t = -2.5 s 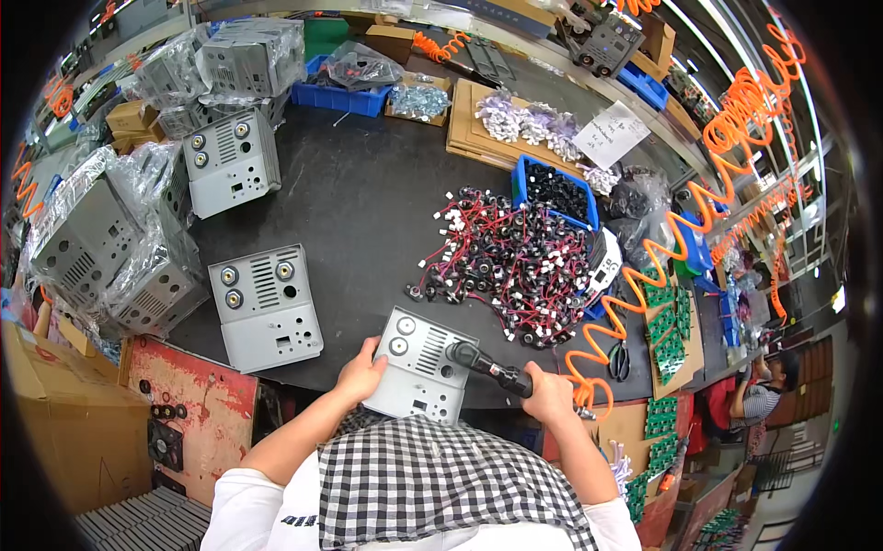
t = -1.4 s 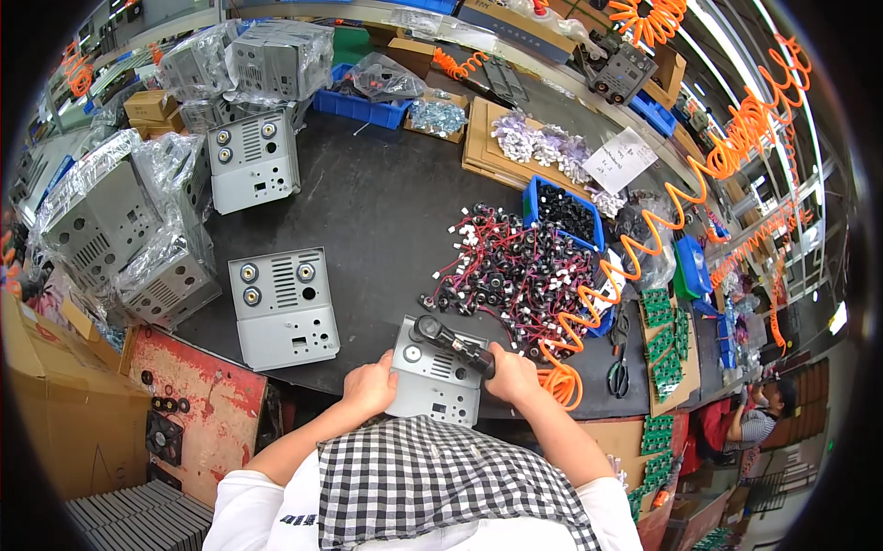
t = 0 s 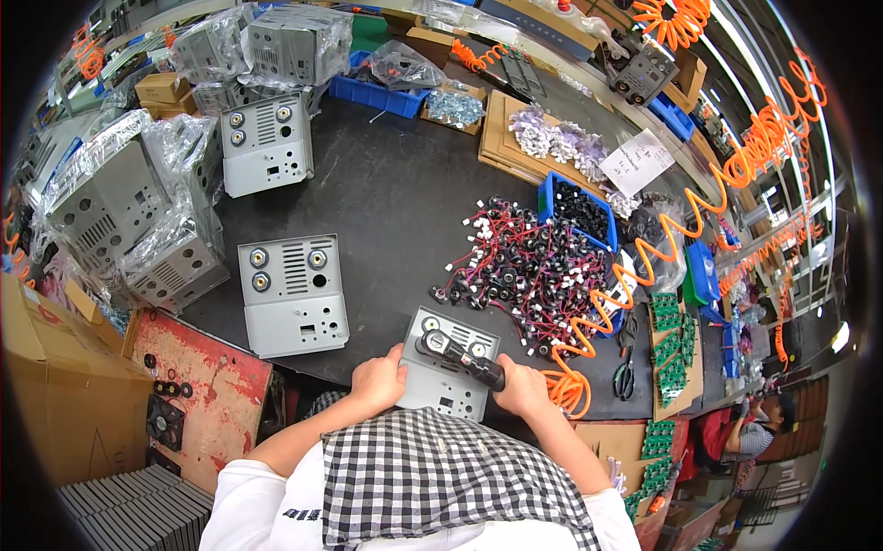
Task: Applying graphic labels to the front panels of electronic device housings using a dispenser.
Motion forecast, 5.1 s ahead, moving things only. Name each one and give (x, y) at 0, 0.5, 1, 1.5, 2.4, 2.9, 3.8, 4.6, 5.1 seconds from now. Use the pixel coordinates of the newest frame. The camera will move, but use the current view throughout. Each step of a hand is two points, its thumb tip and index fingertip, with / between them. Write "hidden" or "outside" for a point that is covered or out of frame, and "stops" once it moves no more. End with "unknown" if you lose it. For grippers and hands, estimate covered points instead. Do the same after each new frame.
black pneumatic ratchet wrench: (466, 358) (466, 356) (521, 353) (511, 369) (507, 370) (467, 336) (468, 350) (462, 355) (498, 358)
grey metal front panel: (447, 366) (448, 363) (296, 294) stops
grey metal front panel: hidden hidden (441, 363) (441, 363) (441, 362) (442, 364) (445, 365) (444, 366) (421, 340)
left hand: (403, 369)/(399, 346) (402, 365)/(398, 351) (249, 319)/(238, 298) (266, 315)/(248, 287) (401, 355)/(393, 347) (403, 358)/(394, 350) (405, 366)/(395, 358) (400, 362)/(391, 357) (367, 341)/(365, 317)
right hand: (501, 389)/(500, 368) (504, 386)/(503, 363) (529, 391)/(545, 371) (526, 404)/(537, 385) (531, 396)/(535, 378) (503, 367)/(501, 344) (497, 386)/(499, 361) (495, 384)/(496, 366) (511, 395)/(524, 372)

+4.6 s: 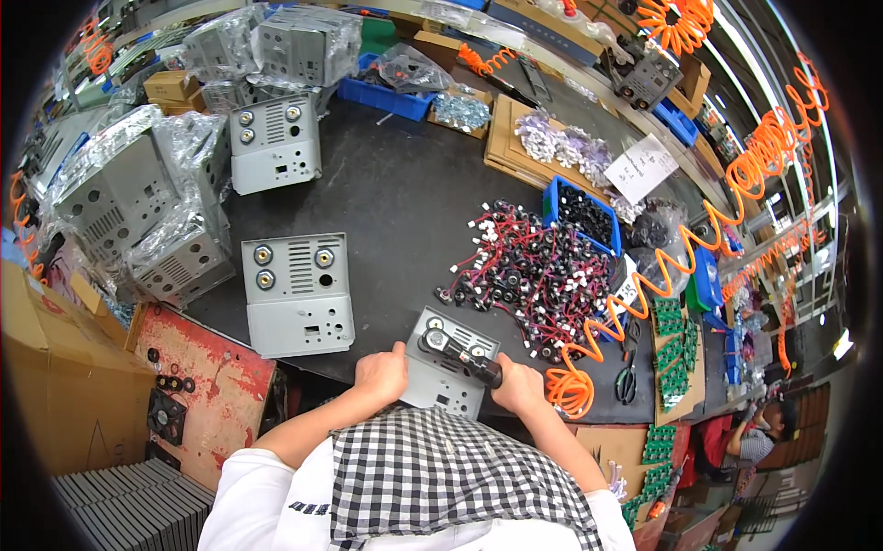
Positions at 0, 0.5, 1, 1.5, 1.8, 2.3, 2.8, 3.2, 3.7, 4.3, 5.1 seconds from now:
black pneumatic ratchet wrench: (466, 357) (503, 360) (523, 367) (504, 376) (504, 375) (505, 370) (471, 345) (470, 346) (464, 365) (462, 366) (635, 364)
grey metal front panel: (448, 366) (424, 342) (297, 297) (305, 296) stops
grey metal front panel: hidden hidden (443, 366) (440, 366) (440, 367) (445, 368) (446, 370) (444, 369) (445, 370) (443, 370) (350, 323)
left hand: (405, 362)/(396, 357) (373, 339)/(372, 316) (252, 314)/(241, 293) (403, 367)/(394, 347) (402, 362)/(395, 353) (406, 368)/(400, 355) (405, 368)/(399, 359) (403, 364)/(396, 355) (404, 366)/(398, 359) (401, 366)/(395, 358) (290, 346)/(278, 327)
right hand: (499, 386)/(500, 368) (515, 396)/(528, 374) (532, 405)/(544, 384) (521, 411)/(529, 390) (520, 411)/(527, 392) (513, 410)/(526, 390) (499, 378)/(501, 356) (504, 374)/(502, 355) (491, 396)/(494, 379) (492, 393)/(493, 375) (617, 384)/(640, 376)

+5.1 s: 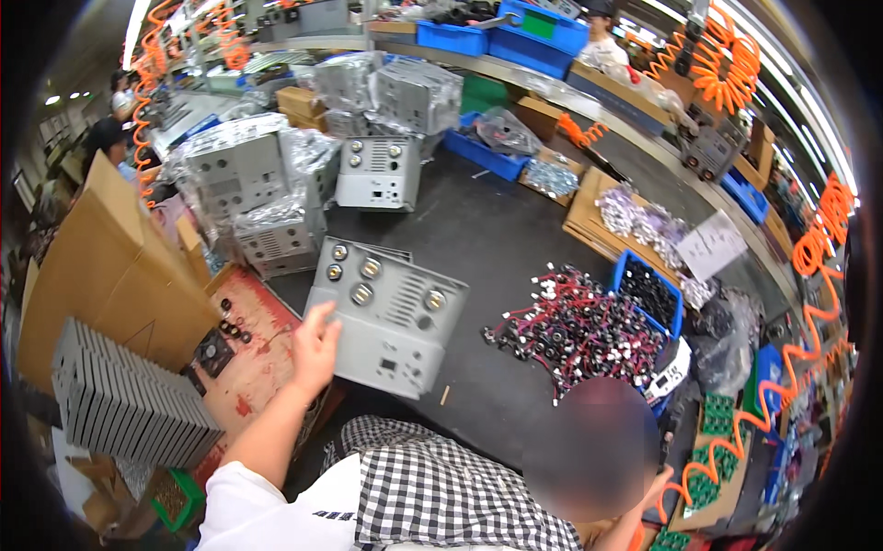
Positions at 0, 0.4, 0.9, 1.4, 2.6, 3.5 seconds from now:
black pneumatic ratchet wrench: (665, 452) (666, 451) (653, 467) stops
grey metal front panel: (390, 322) (355, 300) (368, 305) (382, 291) hidden hidden
stack of grey metal panels: (356, 292) (356, 292) (363, 291) (379, 286) (490, 267) (535, 251)
left hand: (337, 323)/(333, 307) (308, 299)/(305, 283) (309, 296)/(318, 286) (342, 276)/(365, 286) (463, 307)/(446, 279) (339, 235)/(349, 240)
right hand: (641, 469)/(666, 466) (635, 466)/(654, 464) (397, 294)/(434, 267) (402, 266)/(422, 236) (546, 256)/(525, 268) (459, 203)/(481, 168)

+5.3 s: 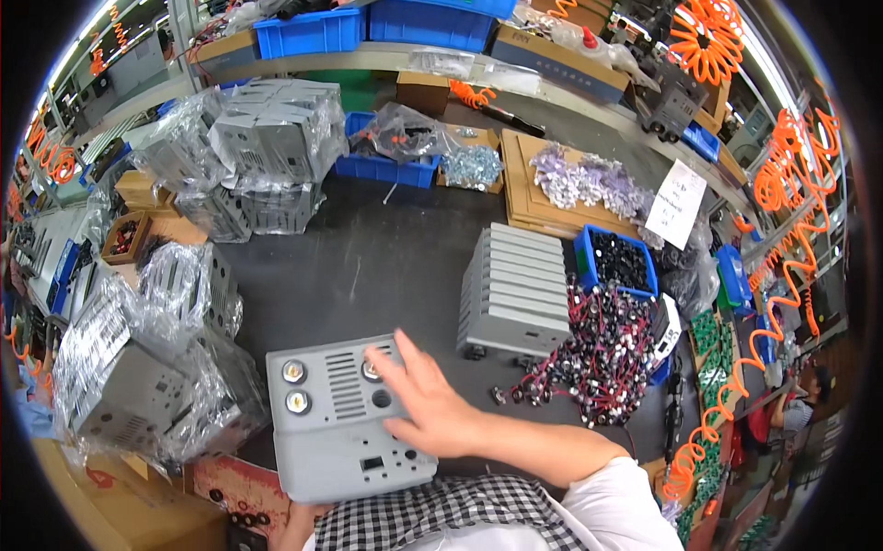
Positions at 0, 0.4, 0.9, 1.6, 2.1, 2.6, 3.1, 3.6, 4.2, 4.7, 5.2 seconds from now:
stack of grey metal panels: (352, 417) (337, 357) (354, 377) (497, 424) (505, 406) (494, 404) (433, 398) (431, 405) (436, 402) (453, 406) (513, 421)
left hand: (304, 444)/(323, 438) (293, 427)/(310, 416) (326, 448)/(310, 416) (467, 496)/(433, 447) (474, 480)/(448, 440) (453, 478)/(437, 444) (408, 466)/(388, 449) (410, 464)/(390, 450) (414, 455)/(401, 444) (415, 476)/(410, 462) (453, 466)/(441, 449)
right hand: (389, 413)/(375, 349) (382, 279)/(368, 294) (421, 328)/(401, 341) (553, 369)/(525, 367) (559, 351)/(542, 344) (580, 490)/(579, 483) outside outside outside (504, 535)/(500, 535) (535, 515)/(528, 513)

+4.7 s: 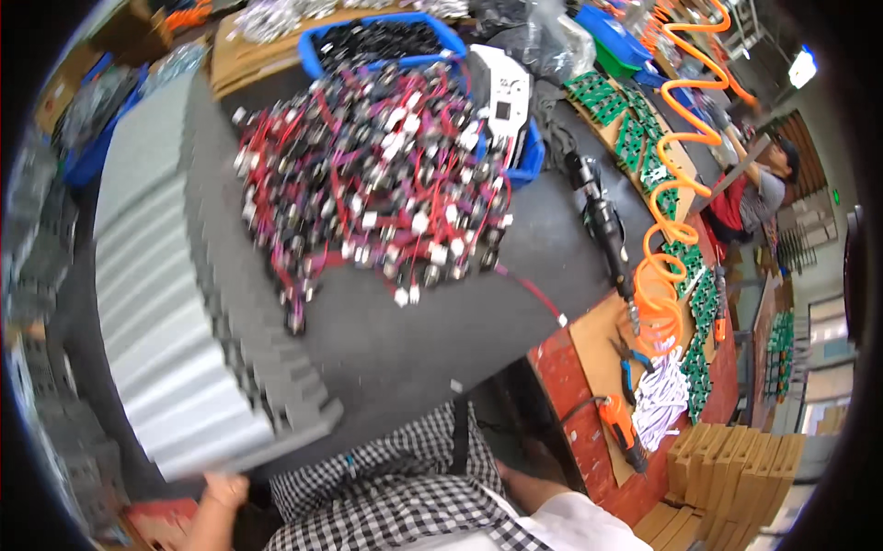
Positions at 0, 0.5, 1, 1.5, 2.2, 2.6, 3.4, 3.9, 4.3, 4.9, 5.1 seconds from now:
blue tray of labels: (504, 113) (504, 113) (504, 113) (504, 113) (502, 110) (545, 93) (603, 201) (513, 245) (503, 218) stops
NBC-250 graphic label: hidden hidden hidden hidden hidden hidden hidden hidden (505, 212) (489, 188) (511, 195)
left hand: (237, 453)/(236, 435) (211, 438)/(188, 419) (378, 493)/(386, 483) (362, 503)/(356, 495) (325, 491)/(329, 478) (458, 449)/(466, 419) (461, 212)/(450, 205) (459, 276)/(461, 256) (396, 453)/(393, 447) (341, 479)/(341, 481) (328, 490)/(326, 482)
right hand: (464, 454)/(464, 452) (483, 419)/(475, 418) (492, 422)/(489, 417) (485, 402)/(486, 400) (518, 117)/(527, 124) (568, 103)/(576, 115) (635, 219)/(633, 227) (526, 254)/(530, 258) (516, 225)/(577, 183) (487, 177)/(519, 141) (516, 173)/(534, 160)

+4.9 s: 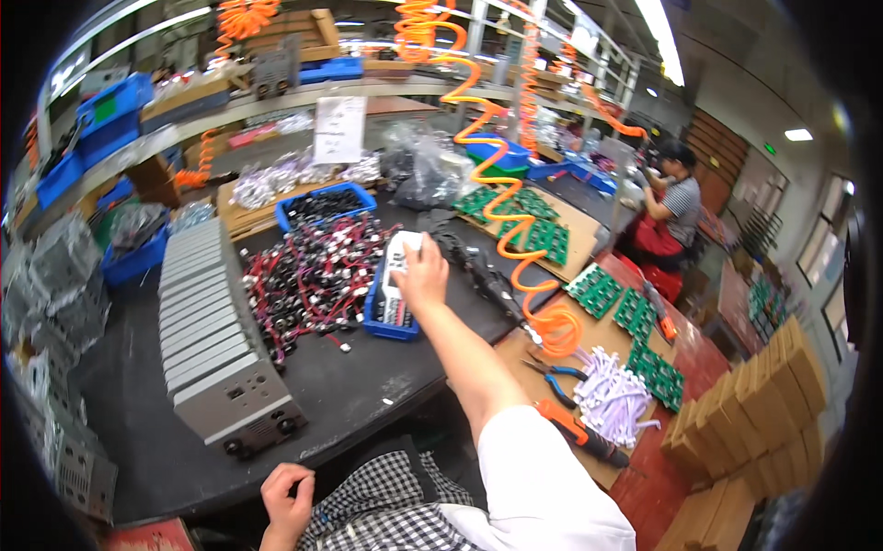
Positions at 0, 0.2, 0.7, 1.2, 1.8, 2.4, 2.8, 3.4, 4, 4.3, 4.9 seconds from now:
NBC-250 graphic label: (399, 278) (407, 275) (307, 373) (326, 404) (326, 423) (246, 412) (254, 409) (261, 420) (252, 389) stops
white label backing sheet: hidden hidden hidden hidden hidden (413, 353) (393, 354) stops
left hand: (309, 474)/(308, 476) (295, 473)/(294, 466) (349, 457)/(328, 400) (243, 492)/(304, 417) (276, 459)/(284, 445) (197, 451)/(209, 453) (302, 496)/(281, 496) (214, 445)/(214, 447) (211, 419)/(211, 431) (211, 419)/(211, 430) (209, 418)/(205, 438)
right hand: (397, 273)/(409, 244) (408, 262)/(415, 250) (362, 388)/(368, 382) (298, 463)/(311, 456) (307, 463)/(311, 459) (453, 352)/(446, 347) (353, 436)/(353, 424) (310, 414)/(316, 410) (297, 371)/(306, 370) (298, 371)/(306, 370) (284, 372)/(300, 373)

